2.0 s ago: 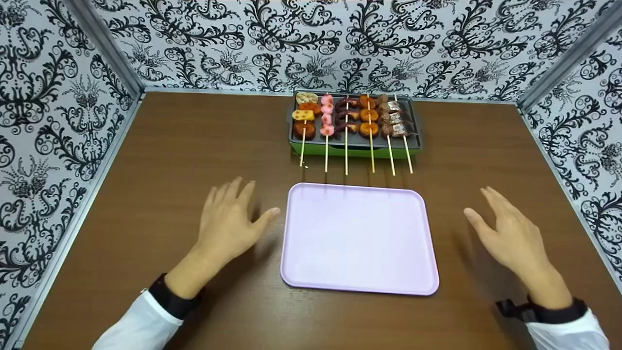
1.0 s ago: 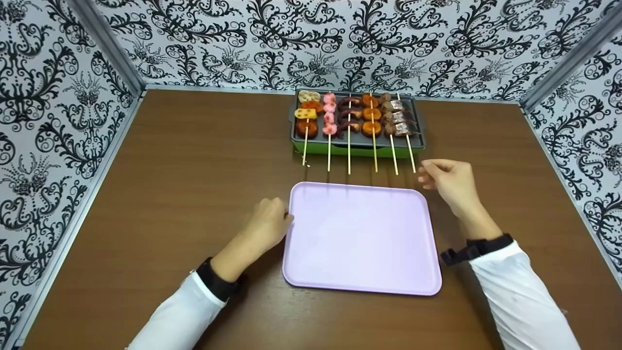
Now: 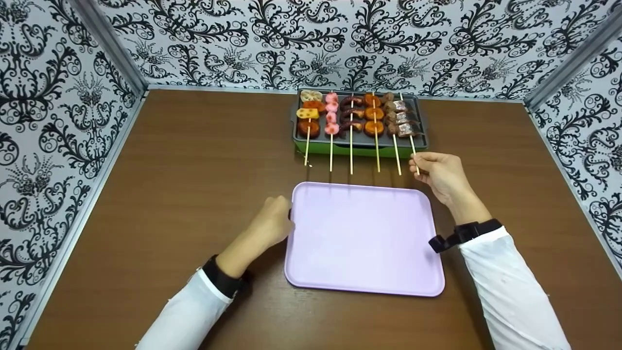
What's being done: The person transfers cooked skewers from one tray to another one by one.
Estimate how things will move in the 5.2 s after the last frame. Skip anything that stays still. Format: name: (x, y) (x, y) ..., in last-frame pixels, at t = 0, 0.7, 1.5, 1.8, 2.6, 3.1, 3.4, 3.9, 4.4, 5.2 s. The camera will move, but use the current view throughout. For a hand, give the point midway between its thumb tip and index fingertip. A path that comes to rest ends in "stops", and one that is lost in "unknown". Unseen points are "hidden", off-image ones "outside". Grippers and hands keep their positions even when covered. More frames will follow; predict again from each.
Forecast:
fish skewer: (406, 119) (419, 122) (443, 169) (435, 199) (423, 233) (422, 236) (421, 236) stops
right hand: (412, 159) (427, 166) (451, 226) (443, 258) (430, 294) (432, 300) (433, 295) (439, 248) (420, 197) (401, 154)

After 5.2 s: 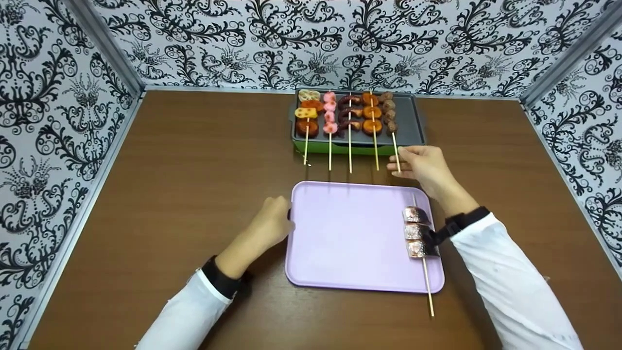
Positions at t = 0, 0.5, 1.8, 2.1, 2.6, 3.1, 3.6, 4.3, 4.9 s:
brown meatball skewer: (391, 117) (391, 116) (412, 192) (400, 212) (399, 229) (398, 231) stops
right hand: (399, 153) (393, 150) (413, 243) (408, 267) (405, 281) (404, 292) (406, 296) (413, 253) (388, 187)

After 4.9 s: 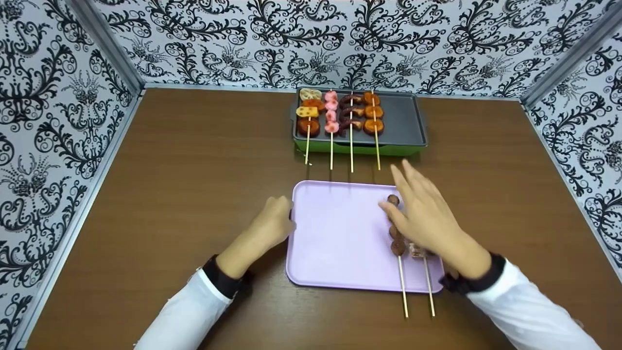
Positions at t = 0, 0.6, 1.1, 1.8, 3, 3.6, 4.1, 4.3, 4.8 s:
skewer of orange round slices: (374, 114) (374, 114) (374, 113) (394, 120) (375, 224) stops
right hand: (390, 187) (378, 152) (376, 149) (387, 175) (377, 285) (377, 290) (385, 281) (407, 253) (436, 224)

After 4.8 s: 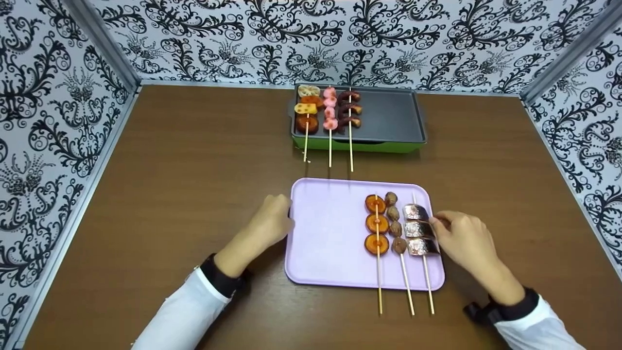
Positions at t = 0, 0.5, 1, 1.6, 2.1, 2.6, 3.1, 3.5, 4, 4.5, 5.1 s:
octopus tentacle skewer: (350, 110) (350, 110) (350, 110) (350, 110) (351, 107) (353, 105) (366, 86) (371, 114) (353, 180) (346, 216) (351, 222)
left hand: (289, 223) (290, 223) (324, 192) (357, 160) (366, 155) (372, 142) (375, 144) (371, 190) (356, 258) (358, 296) (363, 301)

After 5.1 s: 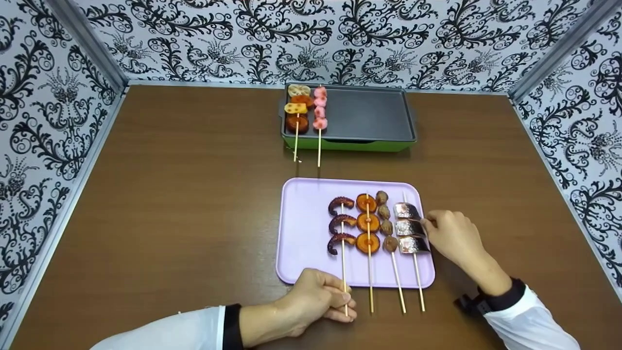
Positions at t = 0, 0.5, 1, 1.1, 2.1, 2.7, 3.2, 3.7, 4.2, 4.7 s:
pink ball skewer: (320, 113) (320, 113) (320, 113) (320, 113) (320, 113) (320, 113) (323, 111) (330, 94) (341, 110) (328, 151)
left hand: (354, 301) (352, 303) (351, 305) (351, 306) (344, 198) (330, 151) (329, 145) (339, 136) (346, 164) (336, 211)

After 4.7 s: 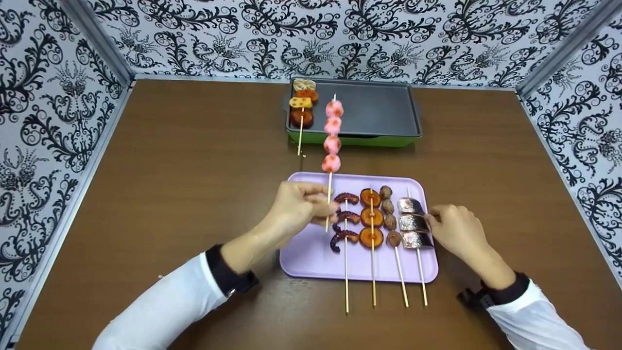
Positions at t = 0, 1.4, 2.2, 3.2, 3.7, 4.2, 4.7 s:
pink ball skewer: (332, 145) (325, 228) stops
left hand: (339, 205) (333, 284) (332, 280) (324, 231) (312, 152) (299, 135) (305, 132)

